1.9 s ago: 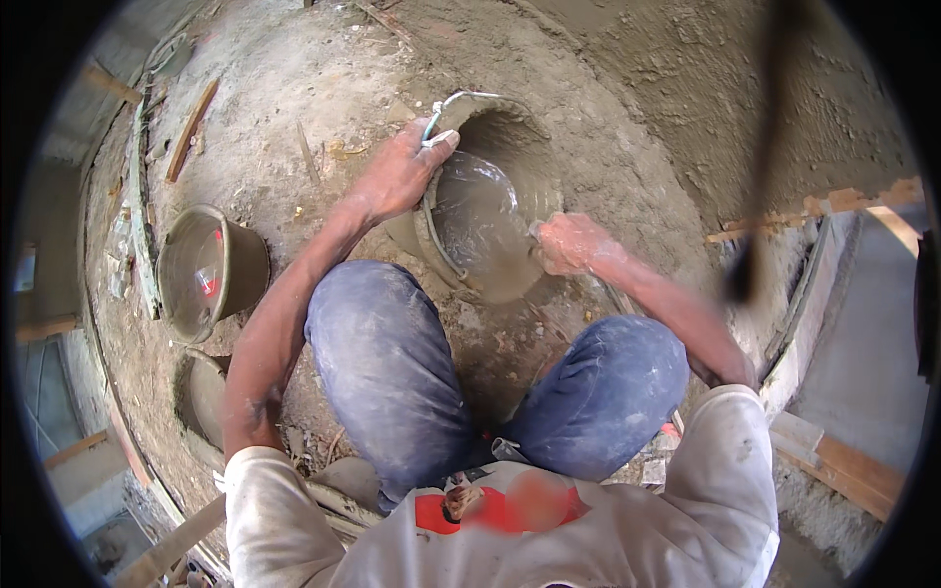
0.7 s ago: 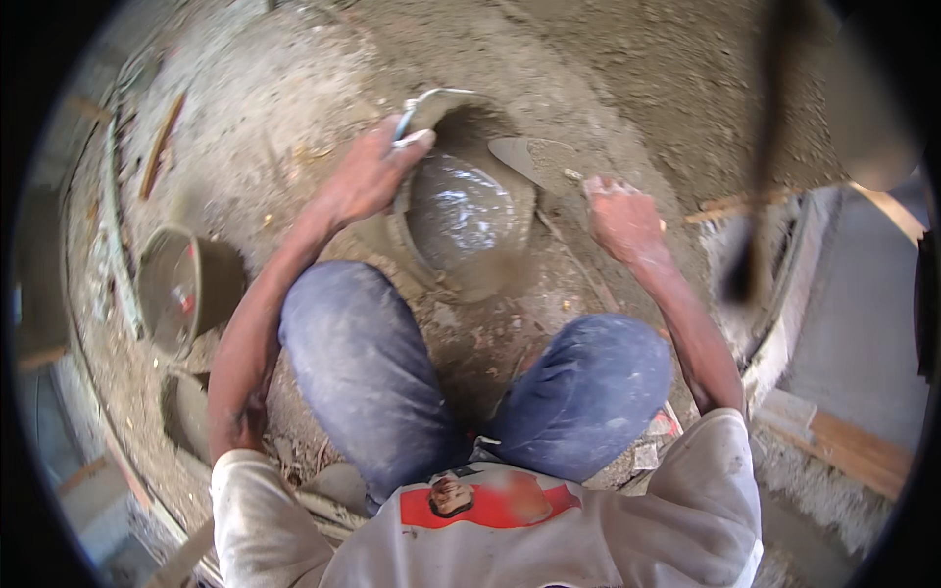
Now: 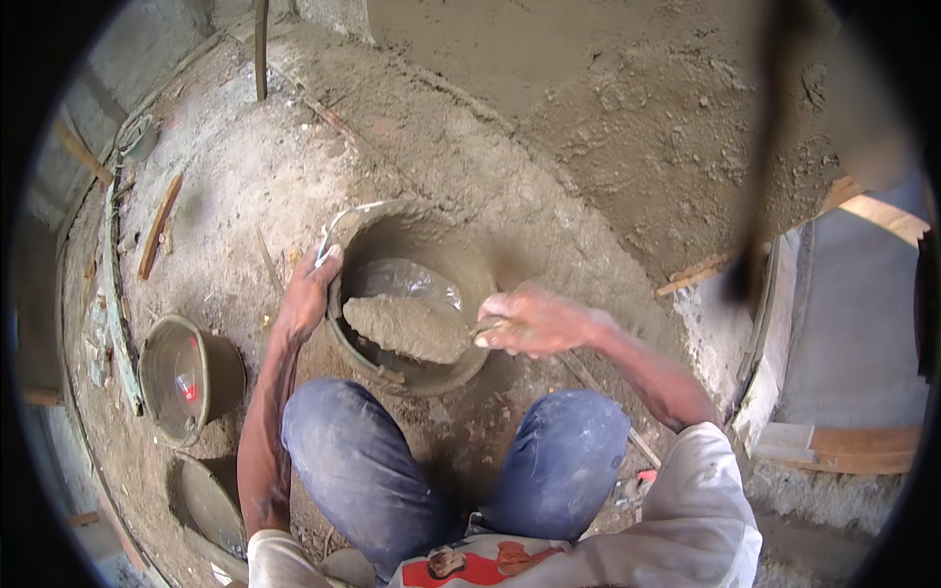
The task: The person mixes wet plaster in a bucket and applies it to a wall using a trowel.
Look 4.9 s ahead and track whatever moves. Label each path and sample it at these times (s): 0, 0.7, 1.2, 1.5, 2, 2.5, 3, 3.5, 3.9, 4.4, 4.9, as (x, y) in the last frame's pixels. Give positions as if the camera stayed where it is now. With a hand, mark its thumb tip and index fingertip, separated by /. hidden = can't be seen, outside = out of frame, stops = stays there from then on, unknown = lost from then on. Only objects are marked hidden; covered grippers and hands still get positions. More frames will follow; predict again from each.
large plaster bucket with white cord: (416, 300) (436, 302) (423, 303) (418, 296) (409, 299) (427, 308) (428, 301) (429, 300) (440, 303) (502, 333) hidden
pointed trowel with wooden handle: (429, 329) (513, 268) (453, 350) (431, 314) (748, 45) (474, 288) (455, 351) (614, 135) (730, 212) (569, 317) (617, 555)
left hand: (339, 252)/(344, 249) (408, 241)/(400, 237) (388, 241)/(383, 241) (345, 241)/(350, 238) (344, 244)/(347, 241) (397, 249)/(388, 243) (381, 241)/(379, 242) (337, 246)/(340, 244) (387, 289)/(376, 266) (366, 311)/(358, 294) unknown
right hand: (489, 338)/(496, 332) (563, 295)/(567, 282) (480, 361)/(485, 345) (493, 337)/(501, 314) (763, 99)/(762, 123) (508, 310)/(505, 298) (484, 367)/(491, 352) (672, 174)/(671, 187) (747, 273)/(742, 276) (616, 390)/(608, 367) (718, 580)/(715, 534)

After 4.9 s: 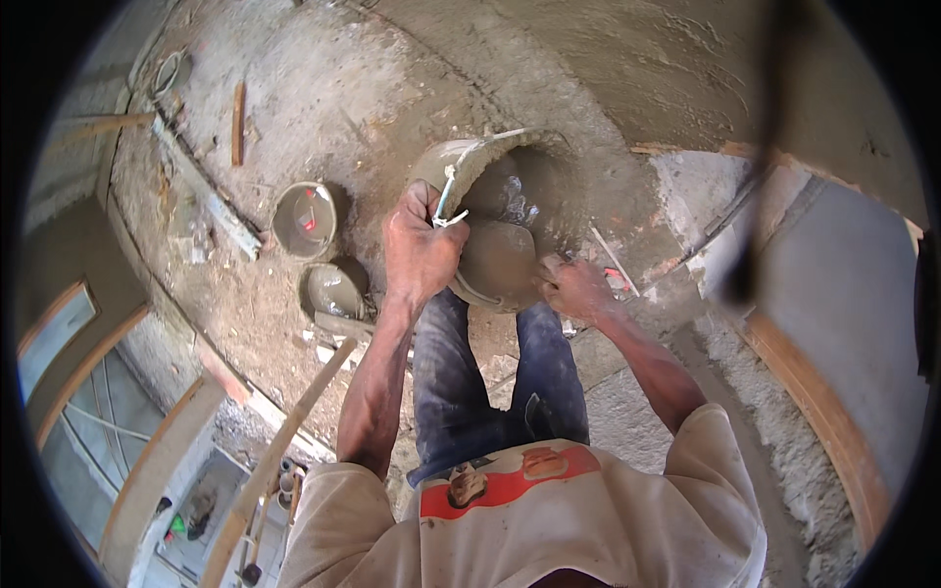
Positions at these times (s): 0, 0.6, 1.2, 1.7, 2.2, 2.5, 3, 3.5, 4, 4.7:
large plaster bucket with white cord: (500, 220) (474, 232) (578, 258) (539, 226) (589, 258) (644, 251) (574, 253) (568, 257) (636, 263) (442, 244)
pointed trowel with wooden handle: (509, 262) (727, 120) (568, 239) (677, 209) (656, 216) (598, 245) (656, 249) (743, 186) (592, 256) (657, 182)
left hand: (446, 229)/(435, 218) (422, 281)/(416, 265) (493, 286)/(473, 284) (464, 279)/(456, 256) (507, 271)/(493, 253) (555, 248)/(533, 241) (469, 284)/(460, 243) (480, 269)/(466, 249) (568, 240)/(539, 208) (373, 307)/(351, 294)
right hand: (541, 285)/(550, 272) (724, 183)/(720, 188) (602, 288)/(605, 266) (725, 225)/(718, 230) (682, 268)/(683, 249) (627, 304)/(631, 279) (729, 300)/(718, 287) (772, 289)/(776, 268) (616, 315)/(620, 291) (697, 185)/(685, 184)

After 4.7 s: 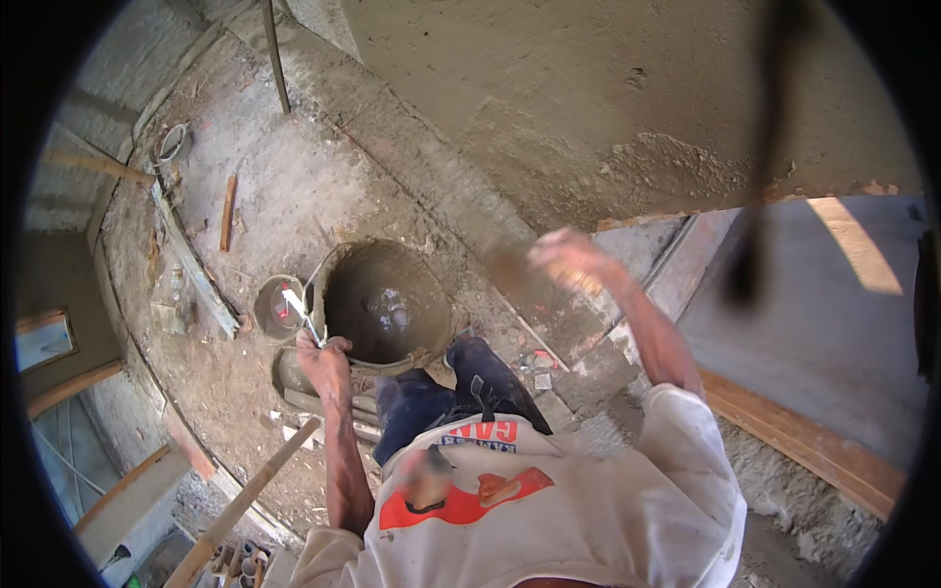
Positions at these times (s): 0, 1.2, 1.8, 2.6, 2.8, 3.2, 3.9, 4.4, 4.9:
large plaster bucket with white cord: (382, 306) (459, 276) (418, 284) (340, 335) (363, 319) (432, 283) (398, 278) (310, 351) (348, 302)
pointed trowel with wooden handle: (512, 257) (519, 258) (432, 310) (599, 106) (538, 189) (485, 259) (412, 300) (469, 146) (429, 273)
left hand: (339, 344)/(327, 332) (401, 276)/(381, 264) (361, 293)/(341, 289) (307, 378)/(296, 366) (325, 353)/(317, 339) (388, 291)/(372, 279) (346, 310)/(333, 298) (294, 396)/(280, 382) (309, 333)/(298, 321)
right hand: (535, 253)/(535, 255) (538, 308)/(533, 293) (470, 331)/(482, 323) (596, 161)/(596, 169) (566, 250)/(566, 251) (507, 307)/(511, 300) (450, 324)/(463, 313) (512, 162)/(516, 172) (471, 312)/(473, 300)

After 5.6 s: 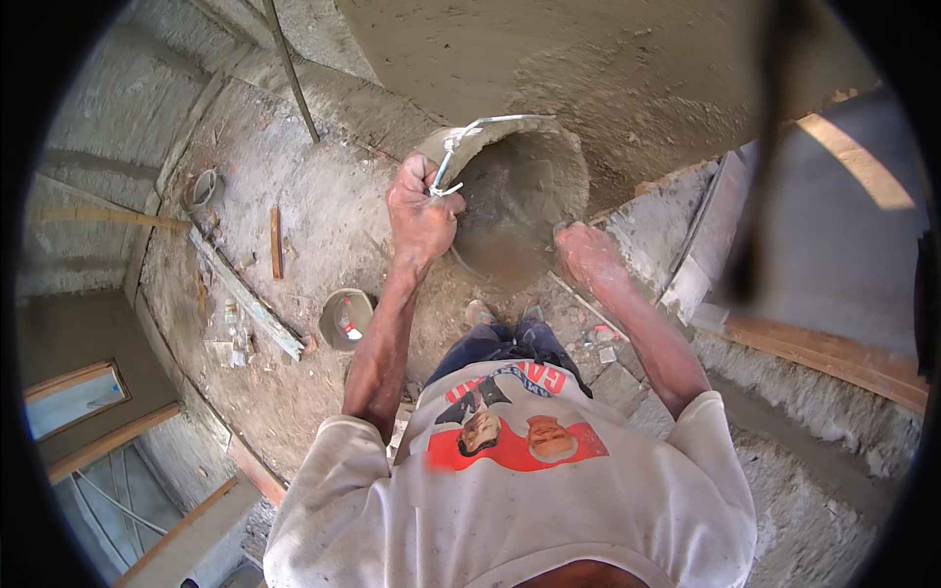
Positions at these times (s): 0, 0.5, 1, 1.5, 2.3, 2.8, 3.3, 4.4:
large plaster bucket with white cord: (507, 206) (484, 218) (422, 266) (436, 275) (504, 231) (432, 264) (431, 272) (474, 217)
pointed trowel with wooden handle: (535, 215) (497, 264) (484, 239) (606, 184) (511, 271) (496, 243) (611, 196) (538, 208)
left hand: (454, 201)/(432, 193) (433, 231)/(413, 225) (376, 306)/(364, 302) (396, 306)/(388, 288) (458, 229)/(438, 221) (384, 293)/(370, 288) (390, 298)/(379, 293) (422, 222)/(399, 218)
right hand: (565, 249)/(565, 246) (526, 286)/(531, 276) (556, 232)/(558, 236) (637, 215)/(639, 212) (535, 304)/(538, 290) (567, 257)/(568, 259) (625, 243)/(624, 239) (555, 259)/(553, 247)

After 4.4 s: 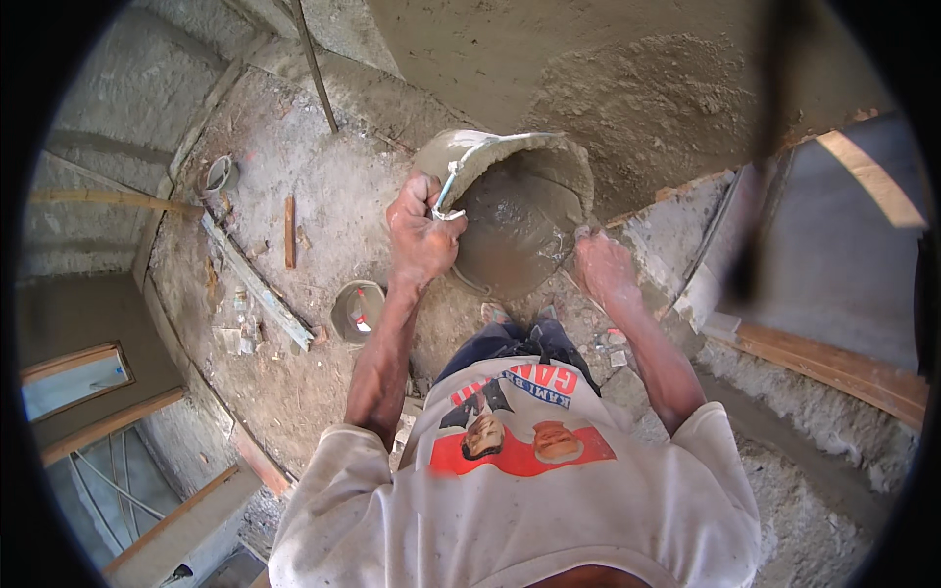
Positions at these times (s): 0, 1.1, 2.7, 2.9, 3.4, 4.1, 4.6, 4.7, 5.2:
large plaster bucket with white cord: (507, 213) (395, 302) (461, 279) (454, 282) (470, 248) (489, 238) stops
pointed trowel with wooden handle: (559, 209) (425, 290) (471, 278) (471, 278) (471, 278) (492, 249) (583, 243) (611, 261) (628, 296)
left hand: (454, 215)/(431, 210) (371, 345)/(359, 344) (454, 310)/(446, 300) (445, 313)/(439, 305) (450, 272)/(444, 265) (431, 246)/(419, 247) (425, 227)/(412, 239) (427, 228)/(413, 240) (408, 240)/(400, 245)
right hand: (580, 260)/(578, 248) (478, 280)/(491, 278) (561, 382)/(576, 360) (560, 365)/(575, 346) (507, 242)/(504, 230) (499, 272)/(503, 264) (575, 274)/(580, 274) (601, 287)/(605, 289) (621, 312)/(625, 315)

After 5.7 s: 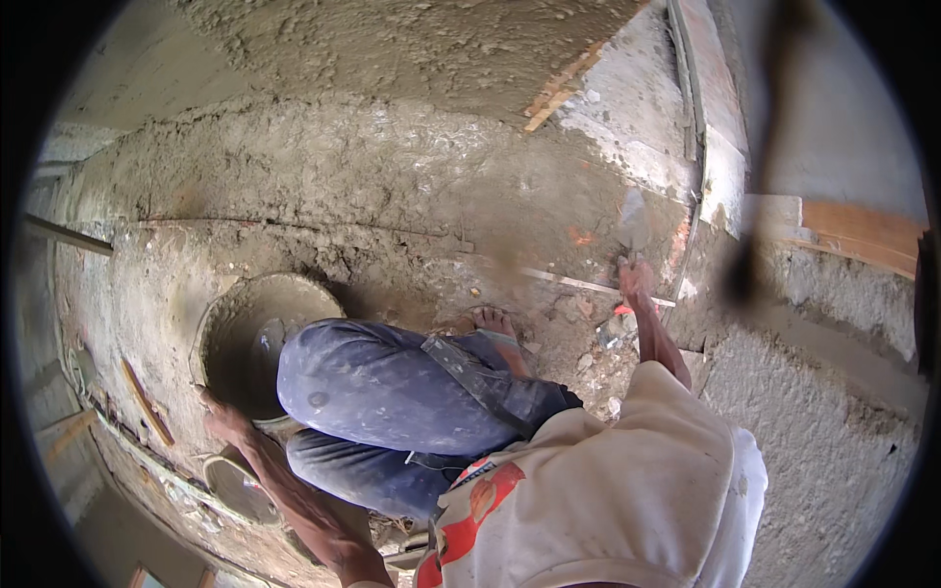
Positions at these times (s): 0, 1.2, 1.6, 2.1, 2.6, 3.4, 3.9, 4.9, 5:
pointed trowel with wooden handle: (632, 226) (334, 294) (587, 215) (538, 188) (467, 172) (517, 216) (427, 186) (387, 171) (387, 179)
left hand: (205, 388)/(218, 399) (200, 368)/(213, 379) (202, 378)/(231, 393) (206, 368)/(226, 382) (205, 362)/(230, 380) (209, 370)/(233, 380) (208, 359)/(223, 365) (206, 361)/(223, 364) (208, 351)/(223, 355)
right hand: (619, 258)/(627, 263) (410, 302)/(422, 294) (586, 237)/(590, 236) (536, 211)/(547, 208) (487, 221)/(498, 218) (532, 236)/(540, 232) (459, 230)/(473, 222) (418, 163)/(437, 155) (421, 172)/(435, 158)

